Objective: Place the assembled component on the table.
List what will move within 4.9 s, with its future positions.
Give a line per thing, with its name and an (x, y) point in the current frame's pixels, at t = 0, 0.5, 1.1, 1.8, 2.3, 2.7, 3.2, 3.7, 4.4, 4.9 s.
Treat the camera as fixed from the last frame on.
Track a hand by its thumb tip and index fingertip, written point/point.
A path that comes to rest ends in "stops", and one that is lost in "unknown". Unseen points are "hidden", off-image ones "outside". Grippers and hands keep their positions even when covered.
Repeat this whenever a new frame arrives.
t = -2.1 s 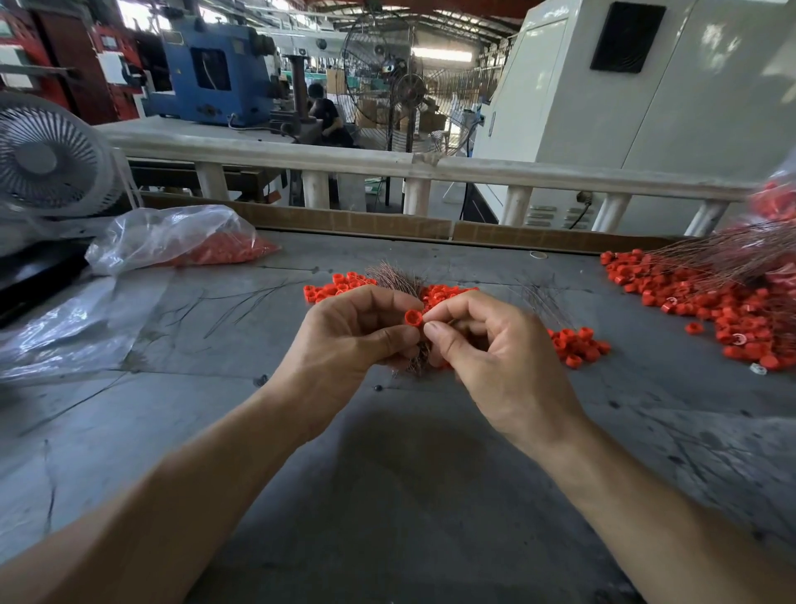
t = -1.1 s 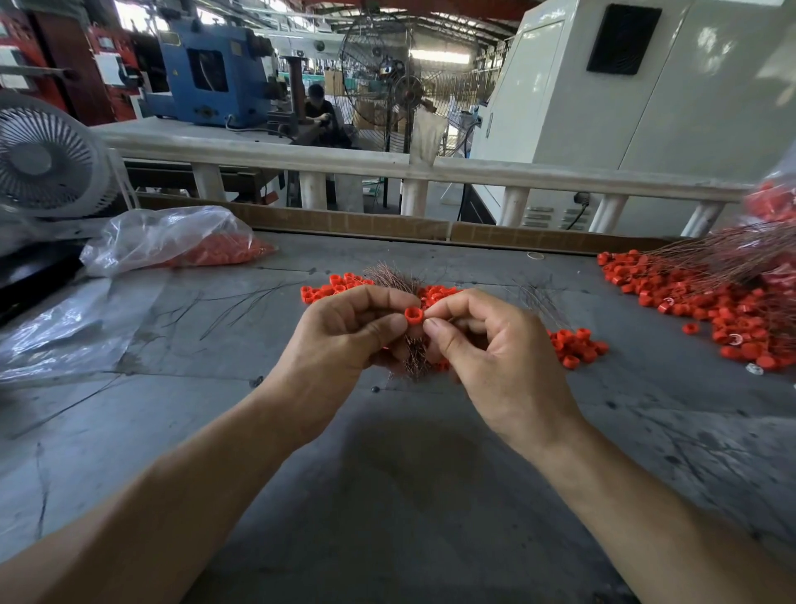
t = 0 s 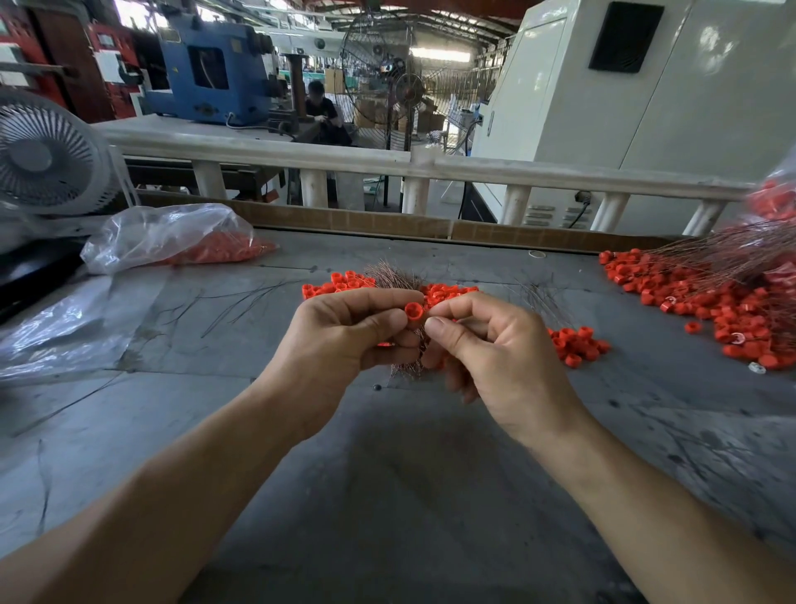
left hand: (401, 322)/(418, 304) (402, 313)/(415, 299) (395, 314)/(402, 304) (401, 316)/(407, 309) (403, 317)/(413, 309) (409, 322)/(418, 312) (415, 322)/(423, 312) (412, 320)/(415, 310) (413, 320)/(431, 322) (408, 323)/(422, 316)
right hand: (432, 322)/(427, 325) (432, 322)/(419, 326) (458, 348)/(467, 343) (468, 317)/(467, 314) (449, 312)/(440, 302) (448, 305)/(439, 300) (433, 318)/(427, 312) (426, 320)/(419, 308) (427, 314)/(429, 317) (420, 321)/(422, 311)

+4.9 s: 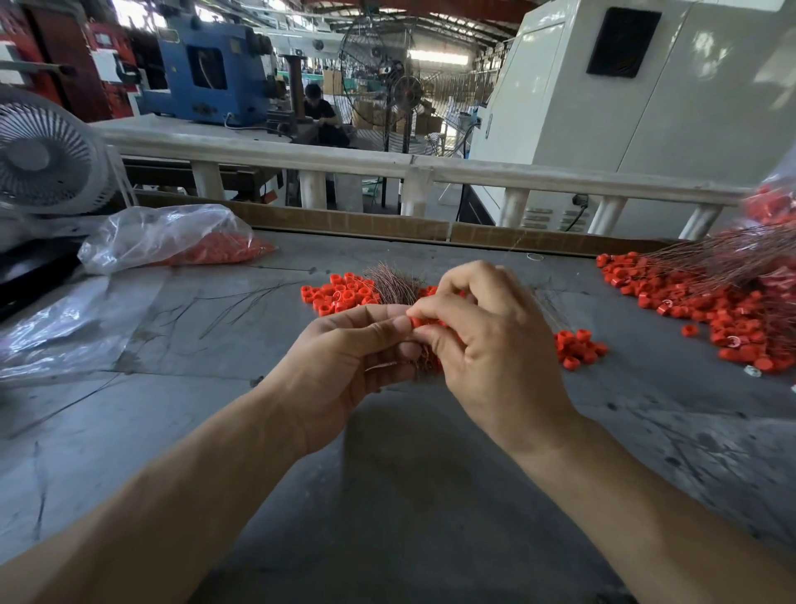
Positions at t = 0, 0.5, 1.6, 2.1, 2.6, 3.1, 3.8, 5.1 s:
red plastic cap: (415, 321) (427, 315) (418, 330) (525, 302) hidden hidden hidden hidden
left hand: (407, 326)/(421, 319) (403, 320)/(415, 318) (399, 317)/(399, 316) (370, 312)/(380, 309) (366, 315)/(375, 320) (394, 341)/(387, 335) (411, 331)/(413, 333) (341, 327)/(332, 323)
right hand: (420, 324)/(422, 314) (425, 325)/(428, 310) (405, 340)/(416, 327) (508, 306)/(515, 302) (564, 309)/(572, 322) (418, 345)/(420, 320) (415, 319)/(413, 313) (485, 299)/(476, 299)

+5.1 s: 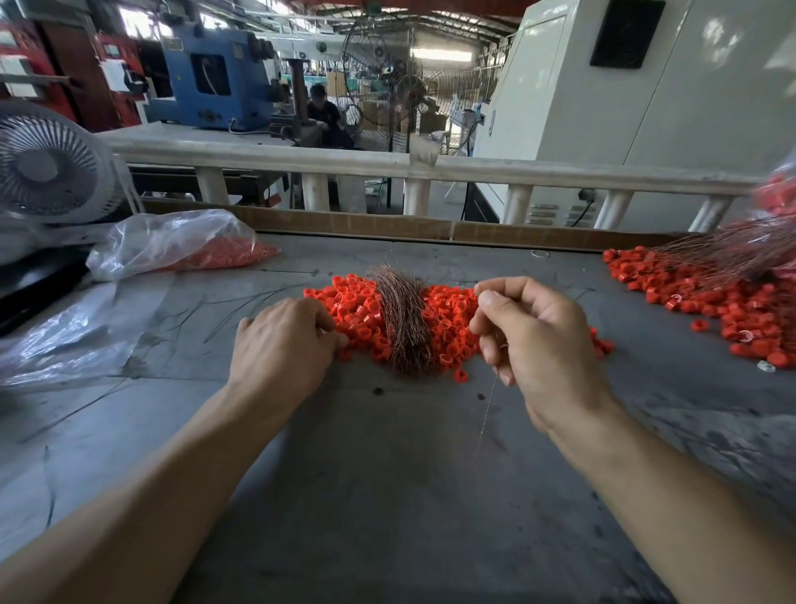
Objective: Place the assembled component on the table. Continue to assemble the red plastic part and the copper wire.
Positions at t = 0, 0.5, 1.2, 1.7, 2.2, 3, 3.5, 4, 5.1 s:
thin copper wire: (489, 401) (474, 409) (472, 414) (477, 410) hidden hidden hidden hidden hidden
left hand: (343, 329)/(334, 324) (342, 324)/(342, 319) (342, 312)/(341, 308) (402, 330)/(403, 307) (411, 343)/(414, 313) (420, 341)/(420, 313) (407, 327)/(421, 305) (403, 320)/(413, 306) (408, 324)/(412, 317)
right hand: (485, 297)/(476, 298) (454, 320)/(445, 320) (446, 326)/(436, 325) (446, 320)/(438, 322) (434, 328)/(428, 330) (430, 330)/(426, 335) (437, 326)/(431, 332) (445, 329)/(425, 320) (448, 365)/(466, 363)

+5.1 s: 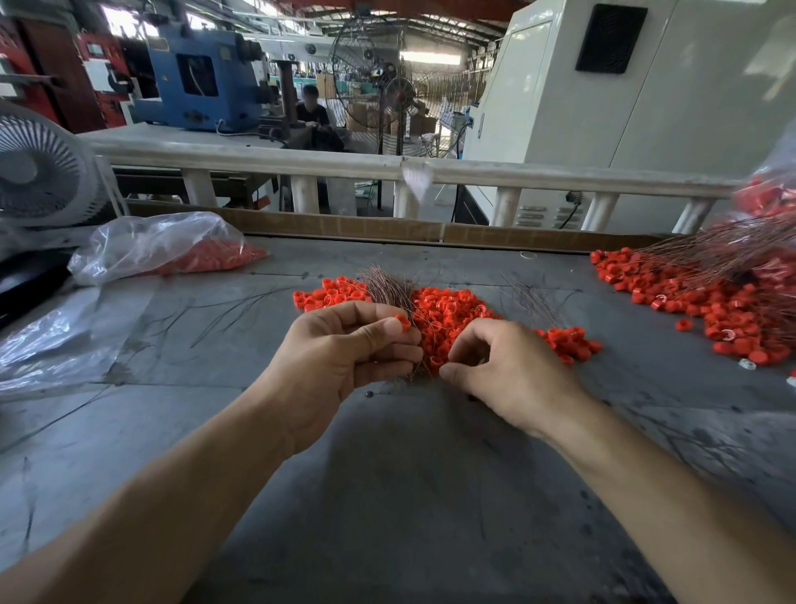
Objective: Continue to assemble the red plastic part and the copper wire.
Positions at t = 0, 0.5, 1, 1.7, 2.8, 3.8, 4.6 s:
red plastic cap: (403, 321) (403, 324) (403, 323) (412, 324) (411, 320) (428, 324) (420, 321)
red plastic insert: hidden (444, 320) (420, 326) hidden hidden hidden hidden
left hand: (399, 327)/(402, 319) (397, 327)/(402, 321) (397, 330)/(402, 322) (409, 338)/(410, 324) (408, 332)/(413, 324) (412, 326)/(433, 338) (405, 327)/(417, 319)
right hand: (439, 368)/(457, 365) (441, 330)/(446, 317) (426, 335)/(428, 330) (420, 333)/(419, 324) (429, 324)/(417, 321) (428, 321)/(433, 326) (419, 331)/(415, 307)

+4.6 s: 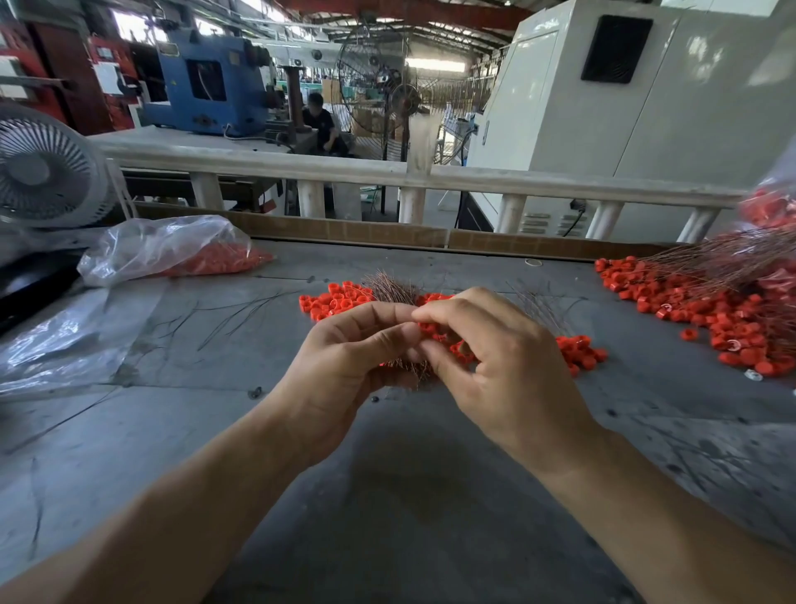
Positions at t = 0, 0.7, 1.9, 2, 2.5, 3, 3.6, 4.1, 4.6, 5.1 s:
red plastic cap: (427, 328) (422, 344) hidden hidden hidden hidden hidden hidden hidden hidden
left hand: (412, 333)/(424, 325) (385, 324)/(393, 322) (351, 325)/(365, 319) (355, 329)/(365, 324) (344, 340)/(352, 335) (365, 341)/(365, 325) (396, 339)/(400, 315) (412, 335)/(417, 308) stops
right hand: (426, 338)/(422, 313) (414, 353)/(413, 336) (559, 327)/(568, 339) (555, 328)/(565, 340) (449, 355)/(452, 347) (444, 341)/(450, 322) (474, 298)/(482, 295) (504, 271)/(495, 262) (439, 320)/(433, 318) (433, 325)/(431, 326)

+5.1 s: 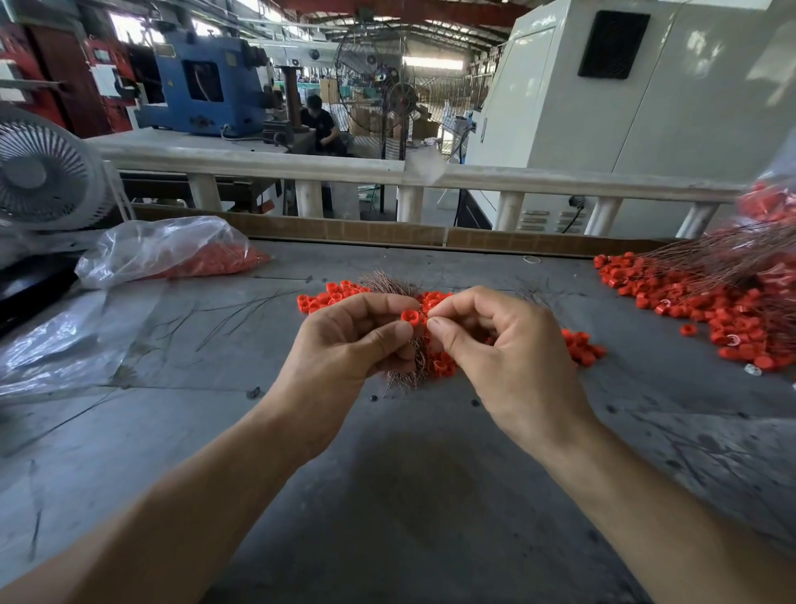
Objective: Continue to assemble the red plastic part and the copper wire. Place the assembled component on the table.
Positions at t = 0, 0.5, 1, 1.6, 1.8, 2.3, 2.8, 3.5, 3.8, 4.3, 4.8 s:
red plastic cap: (410, 318) (414, 321) (417, 324) (411, 318) (410, 315) (404, 315) (414, 326) (420, 328) stops
left hand: (407, 332)/(416, 311) (412, 338)/(427, 309) (404, 332)/(426, 311) (403, 327)/(418, 312) (400, 323)/(414, 309) (397, 321)/(409, 310) (408, 331)/(418, 321) (413, 337)/(422, 322) stops
right hand: (431, 323)/(429, 324) (425, 330)/(423, 336) (428, 330)/(426, 334) (437, 328)/(421, 322) (440, 329)/(424, 325) (440, 367)/(439, 361) (441, 332)/(440, 332) (434, 328)/(434, 323) (428, 340)/(427, 336) stops

